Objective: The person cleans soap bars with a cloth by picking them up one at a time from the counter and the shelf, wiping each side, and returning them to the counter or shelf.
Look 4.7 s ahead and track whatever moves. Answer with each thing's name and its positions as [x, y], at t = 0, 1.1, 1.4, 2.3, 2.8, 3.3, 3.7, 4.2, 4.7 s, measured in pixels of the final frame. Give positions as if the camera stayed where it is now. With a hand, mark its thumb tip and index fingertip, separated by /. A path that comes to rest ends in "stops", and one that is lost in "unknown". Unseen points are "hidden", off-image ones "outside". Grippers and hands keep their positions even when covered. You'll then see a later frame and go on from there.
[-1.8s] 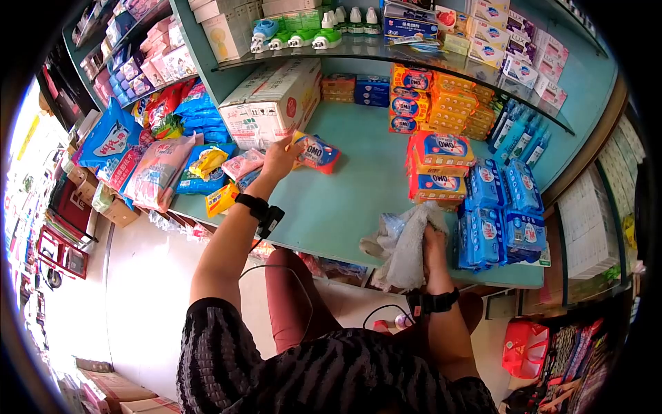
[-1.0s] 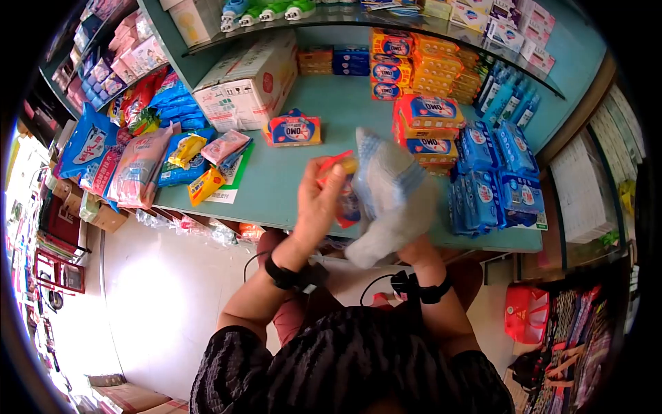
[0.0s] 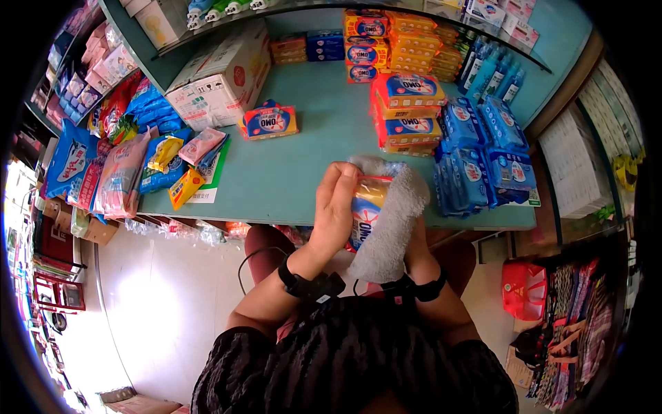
grey cleaning cloth: [395, 219] [401, 215] [401, 215] [399, 218] [403, 222] [416, 226] [416, 187] [415, 212] [395, 200]
orange OMO soap bar: [367, 211] [373, 208] [368, 236] [342, 190] [370, 176] [379, 191] [384, 209] [382, 187] [411, 75]
left hand: [348, 166]/[360, 179] [387, 222]/[374, 175] [387, 254]/[387, 217] [323, 176]/[346, 153] [354, 180]/[351, 153] [361, 201]/[350, 168] [352, 200]/[364, 187] [367, 207]/[366, 195] [388, 62]/[389, 80]
right hand: [378, 210]/[383, 181] [388, 204]/[388, 178] [393, 219]/[394, 194] [387, 219]/[387, 198] [385, 206]/[392, 184] [414, 193]/[410, 179] [404, 199]/[406, 182] [415, 188]/[409, 182] [406, 184]/[397, 176]

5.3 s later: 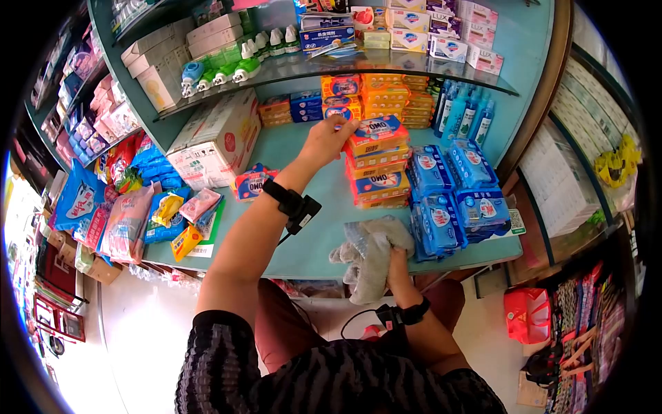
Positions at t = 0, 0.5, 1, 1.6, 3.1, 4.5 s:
grey cleaning cloth: [371, 254] [371, 255] [376, 253] [369, 265] [382, 270] [389, 267]
orange OMO soap bar: [254, 185] [260, 185] [272, 190] [337, 267] [336, 247] [342, 259]
left hand: [355, 125]/[348, 131] [264, 182]/[256, 161] [275, 211]/[265, 179] [332, 281]/[337, 246] [340, 272]/[328, 235] [323, 254]/[325, 238]
right hand: [379, 239]/[372, 230] [378, 240]/[375, 235] [382, 245]/[378, 238] [358, 258]/[358, 242] [358, 270]/[363, 245] [372, 251]/[367, 239]

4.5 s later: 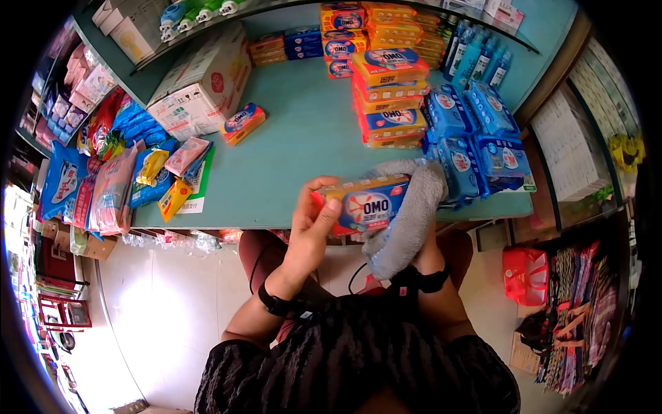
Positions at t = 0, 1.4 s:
left hand: [337, 199]/[337, 180] [329, 195]/[352, 195]

